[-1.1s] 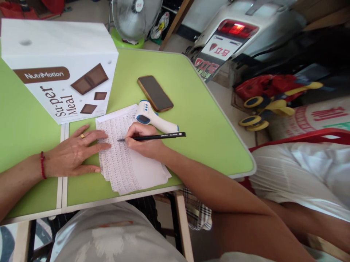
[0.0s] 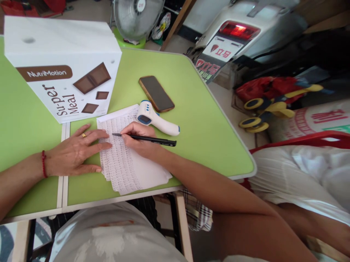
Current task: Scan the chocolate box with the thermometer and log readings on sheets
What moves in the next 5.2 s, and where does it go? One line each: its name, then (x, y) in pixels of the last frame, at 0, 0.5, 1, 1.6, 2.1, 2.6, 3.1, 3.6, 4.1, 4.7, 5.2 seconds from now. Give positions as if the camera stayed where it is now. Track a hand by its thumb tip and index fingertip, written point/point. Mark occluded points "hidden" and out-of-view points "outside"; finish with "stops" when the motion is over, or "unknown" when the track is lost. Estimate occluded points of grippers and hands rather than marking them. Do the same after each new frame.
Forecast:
black pen: (145, 138) (147, 137) (147, 137) (149, 138) (148, 138) (151, 138) (149, 137) (136, 150) (134, 155) stops
white NutriMotion chocolate box: (66, 68) (66, 68) (66, 68) (66, 68) (66, 68) (66, 68) (66, 68) (66, 68) (67, 77) (73, 82) (85, 94)
white and blue infrared thermometer: (156, 120) (156, 120) (156, 120) (156, 120) (156, 120) (156, 120) (156, 120) (156, 120) (147, 115) (147, 139) (102, 151)
left hand: (104, 169)/(112, 147) (104, 170)/(111, 147) (103, 170)/(112, 147) (104, 169)/(112, 147) (103, 169)/(112, 147) (103, 170)/(112, 147) (101, 170)/(109, 146) (69, 130)/(45, 85) (70, 114)/(56, 88) (67, 111)/(62, 93) (78, 121)/(72, 101)
right hand: (122, 136)/(122, 138) (124, 136)/(124, 138) (124, 136)/(125, 138) (126, 136)/(126, 138) (126, 135)/(126, 137) (127, 136)/(128, 138) (125, 134)/(126, 136) (127, 131)/(117, 133) (146, 123)/(148, 109) (126, 146)/(127, 141) (90, 154)/(93, 149)

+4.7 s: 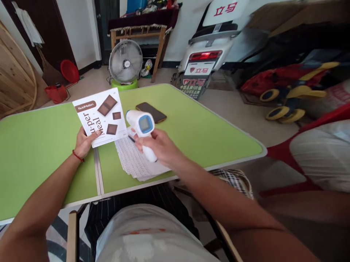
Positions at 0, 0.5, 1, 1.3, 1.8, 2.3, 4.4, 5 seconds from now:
black pen: (133, 140) (133, 140) (133, 140) (133, 140) (133, 140) (133, 140) (139, 133) (148, 130)
white NutriMotion chocolate box: (101, 117) (108, 122) (108, 121) (108, 120) (107, 121) (108, 121) (99, 113) (99, 113)
white and blue infrared thermometer: (143, 132) (123, 147) (124, 149) (124, 149) (124, 149) (124, 149) (163, 134) (163, 134)
left hand: (100, 132)/(95, 125) (106, 137)/(100, 128) (107, 135)/(102, 127) (107, 136)/(103, 127) (107, 136)/(103, 127) (107, 136)/(103, 127) (122, 153)/(125, 148) (125, 160)/(128, 150)
right hand: (135, 140)/(136, 139) (116, 152)/(117, 151) (116, 153)/(119, 155) (115, 153)/(119, 154) (116, 153)/(119, 155) (116, 152)/(119, 155) (133, 132)/(133, 128) (135, 138)/(136, 138)

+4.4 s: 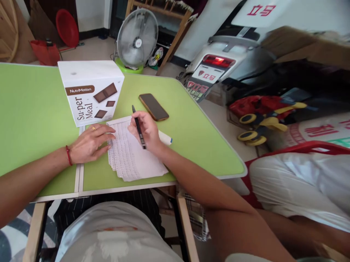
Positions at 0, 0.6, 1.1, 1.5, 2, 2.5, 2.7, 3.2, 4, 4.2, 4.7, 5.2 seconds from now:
black pen: (139, 127) (150, 128) (145, 131) (144, 132) (144, 133) (145, 132) (144, 133) (144, 132) (146, 131) (145, 132) (146, 131) (150, 130)
left hand: (111, 146)/(115, 140) (113, 154)/(117, 143) stops
right hand: (129, 124)/(130, 118) (129, 131)/(130, 130) (126, 133)/(128, 134) (125, 134)/(127, 135) (126, 134)/(127, 136) (126, 133)/(128, 135) (126, 133)/(127, 135) (126, 133)/(128, 135) (127, 132)/(129, 133) (127, 132)/(129, 134) (128, 133)/(130, 134) (130, 129)/(130, 129)

